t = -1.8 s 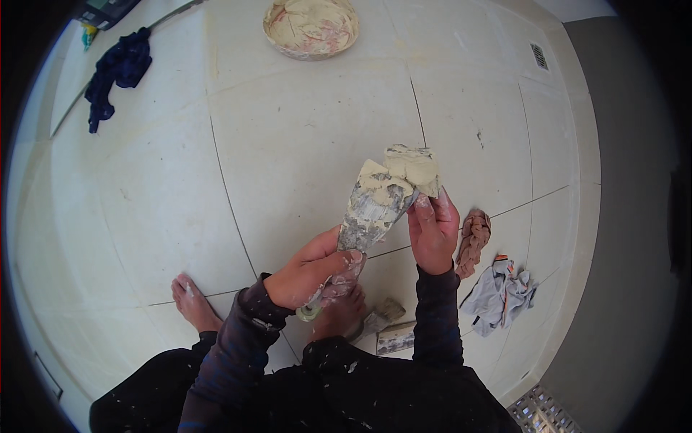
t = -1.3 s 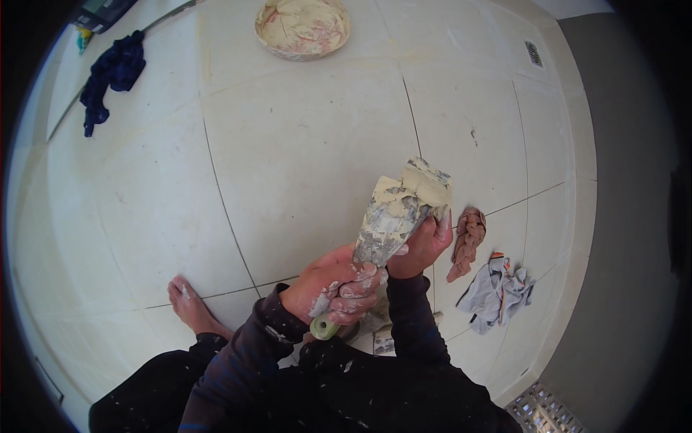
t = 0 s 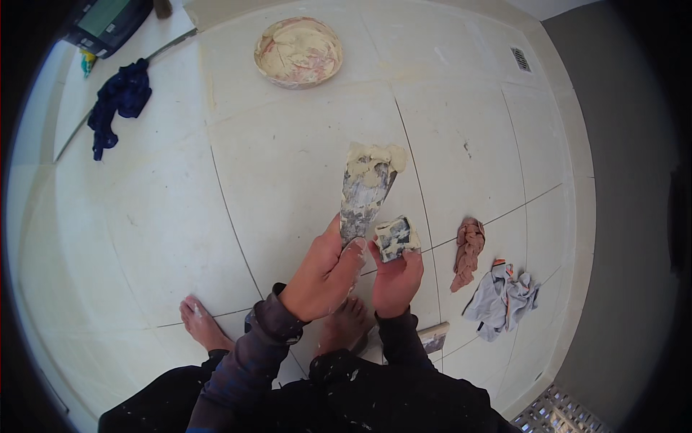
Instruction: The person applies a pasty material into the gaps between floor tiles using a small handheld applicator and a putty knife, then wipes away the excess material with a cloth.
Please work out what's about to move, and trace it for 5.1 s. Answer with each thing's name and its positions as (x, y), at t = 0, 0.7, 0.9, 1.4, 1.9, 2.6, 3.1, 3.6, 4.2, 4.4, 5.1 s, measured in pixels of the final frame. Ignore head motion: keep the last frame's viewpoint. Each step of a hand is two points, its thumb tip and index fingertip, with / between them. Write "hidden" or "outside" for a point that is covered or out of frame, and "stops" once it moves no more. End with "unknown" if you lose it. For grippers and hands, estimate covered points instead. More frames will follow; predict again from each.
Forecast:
metal putty knife with green handle: (358, 214) (340, 238) (328, 239) (327, 237) (329, 235) (338, 240) (341, 240) (326, 232) (332, 229) (333, 232) (337, 228)
small blue-grey grout applicator: (396, 238) (415, 220) (428, 170) (402, 90) (403, 112) (423, 185) (408, 94) (418, 163) (412, 168) (423, 228) (440, 210)
left hand: (362, 245)/(370, 220) (309, 258)/(333, 222) (305, 262)/(317, 221) (304, 263)/(314, 220) (309, 261)/(318, 217) (316, 265)/(329, 220) (319, 267)/(329, 218) (309, 262)/(314, 214) (318, 258)/(323, 211) (318, 261)/(323, 213) (327, 253)/(332, 210)
right hand: (407, 247)/(403, 230) (428, 228)/(414, 212) (441, 175)/(430, 160) (415, 94)/(407, 78) (424, 121)/(405, 107) (433, 199)/(425, 185) (418, 103)/(410, 86) (431, 169)/(422, 160) (430, 179)/(413, 161) (437, 235)/(426, 218) (452, 222)/(444, 208)

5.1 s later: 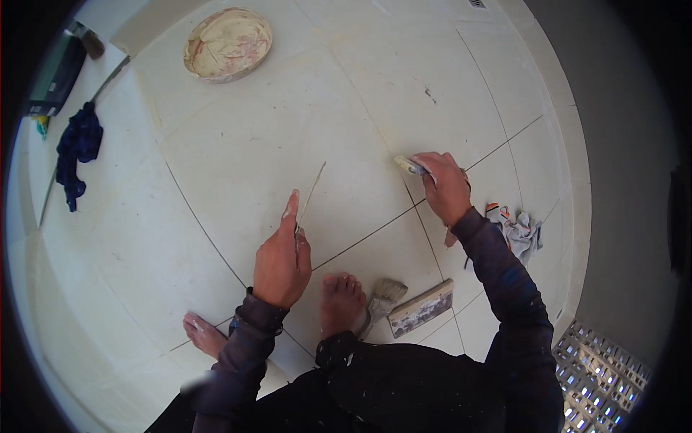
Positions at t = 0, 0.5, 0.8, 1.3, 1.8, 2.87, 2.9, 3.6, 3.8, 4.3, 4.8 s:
metal putty knife with green handle: (303, 210) (297, 205) (313, 201) (317, 199) (306, 196) (113, 191) (99, 202) (209, 266) (204, 275) (182, 285) (120, 277)
small blue-grey grout applicator: (411, 166) (410, 229) (411, 198) (424, 184) (407, 196) (365, 125) (360, 137) (202, 183) (195, 189) (198, 197) (187, 243)
left hand: (299, 238)/(293, 193) (295, 235)/(287, 188) (307, 231)/(304, 182) (310, 230)/(308, 183) (301, 224)/(298, 178) (132, 217)/(120, 194) (114, 220)/(107, 201) (208, 293)/(227, 270) (206, 302)/(223, 281) (197, 309)/(201, 283) (152, 270)/(134, 257)
right hand: (427, 176)/(414, 162) (425, 238)/(412, 223) (420, 214)/(416, 195) (429, 204)/(429, 184) (418, 212)/(410, 193) (376, 135)/(367, 118) (374, 147)/(363, 129) (221, 192)/(200, 180) (215, 202)/(197, 187) (221, 210)/(203, 194) (206, 251)/(185, 231)

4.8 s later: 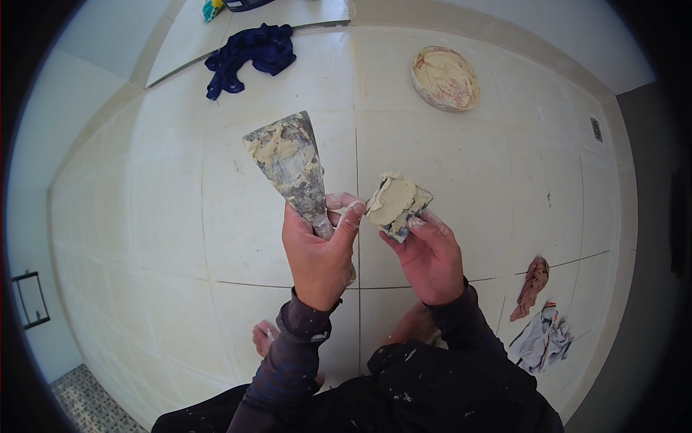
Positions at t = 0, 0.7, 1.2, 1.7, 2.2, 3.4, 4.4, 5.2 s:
metal putty knife with green handle: (301, 186) (351, 234) (370, 238) (382, 242) (367, 240) (173, 339) (185, 313) (194, 303)
small blue-grey grout applicator: (397, 205) (428, 183) (422, 188) (421, 205) (399, 233) (359, 131) (353, 153) (361, 204)
left hand: (360, 204)/(328, 181) (343, 250)/(363, 246) (364, 257)/(385, 257) (379, 260)/(398, 262) (346, 256)/(357, 219) (167, 358)/(162, 328) (185, 331)/(181, 312) (190, 320)/(189, 300)
right hand: (419, 221)/(395, 195) (448, 202)/(430, 181) (436, 216)/(425, 207) (417, 233)/(413, 214) (414, 240)/(399, 219) (371, 139)/(358, 126) (366, 159)/(353, 148) (371, 216)/(364, 203)

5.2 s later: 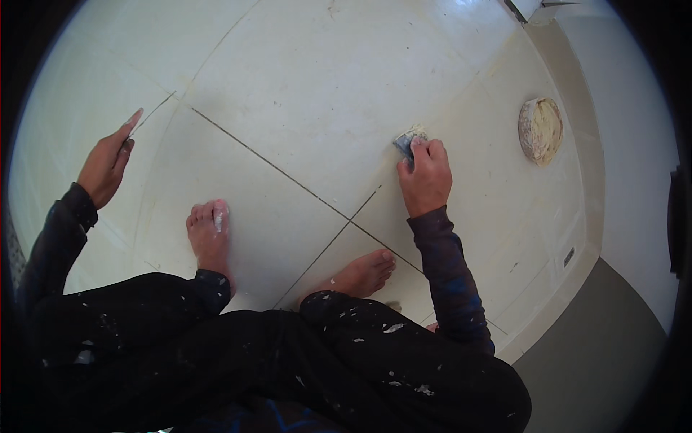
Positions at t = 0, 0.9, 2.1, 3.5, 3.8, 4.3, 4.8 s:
metal putty knife with green handle: (143, 121) (144, 120) (147, 120) (107, 211) (118, 206) (124, 177) (146, 162)
small blue-grey grout applicator: (410, 143) (354, 215) (392, 185) (513, 31) (493, 61) (547, 141) (523, 105)
left hand: (125, 143)/(138, 113) (128, 137)/(141, 103) (131, 139)/(143, 101) (108, 232)/(102, 202) (120, 226)/(115, 202) (123, 196)/(120, 177) (150, 186)/(153, 182)
right hand: (408, 160)/(414, 144) (358, 234)/(356, 212) (401, 203)/(400, 183) (515, 36)/(518, 26) (501, 70)/(497, 56) (544, 144)/(547, 139) (528, 113)/(524, 102)

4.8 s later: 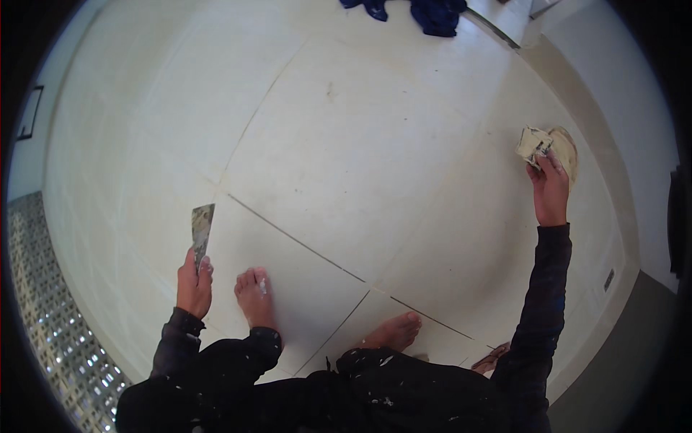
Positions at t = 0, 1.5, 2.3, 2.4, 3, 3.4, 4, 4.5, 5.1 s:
metal putty knife with green handle: (200, 240) (200, 276) (197, 279) (196, 278) (194, 277) (195, 275) (190, 278) (187, 274) (185, 274)
small blue-grey grout applicator: (535, 147) (263, 204) (280, 208) (308, 237) (294, 243) (250, 202) (339, 281) (321, 294) (328, 297)
left hand: (205, 259)/(208, 255) (208, 291)/(209, 282) (206, 291)/(209, 286) (206, 290)/(208, 284) (205, 290)/(208, 283) (205, 288)/(208, 279) (202, 289)/(205, 290) (200, 286)/(202, 286) (199, 290)/(200, 286)
right hand: (540, 157)/(537, 143) (273, 211)/(265, 202) (297, 209)/(279, 205) (325, 241)/(309, 237) (305, 252)/(295, 247) (268, 195)/(251, 193) (355, 290)/(342, 277) (332, 298)/(323, 294) (347, 298)/(333, 289)

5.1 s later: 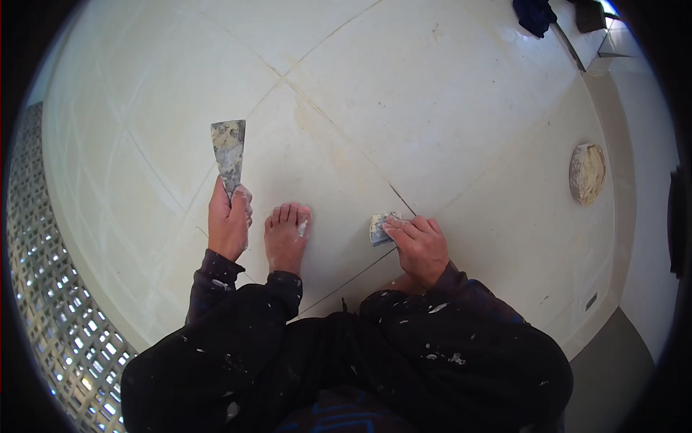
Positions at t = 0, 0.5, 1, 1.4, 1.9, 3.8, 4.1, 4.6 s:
metal putty knife with green handle: (230, 167) (239, 162) (247, 156) (251, 154) stops
small blue-grey grout applicator: (383, 228) (341, 253) (350, 244) (346, 246) (344, 259) (335, 230) (327, 235) (382, 235)
left hand: (242, 188)/(243, 184) (244, 186)/(246, 180) (249, 185)/(257, 173) (252, 183)/(259, 174) (252, 182)/(257, 176) (256, 181)/(261, 171) stops
right hand: (401, 234)/(391, 221) (351, 267)/(349, 260) (362, 262)/(355, 248) (349, 265)/(348, 256) (354, 278)/(356, 268) (349, 241)/(349, 218) (339, 249)/(333, 231) (396, 240)/(384, 229)

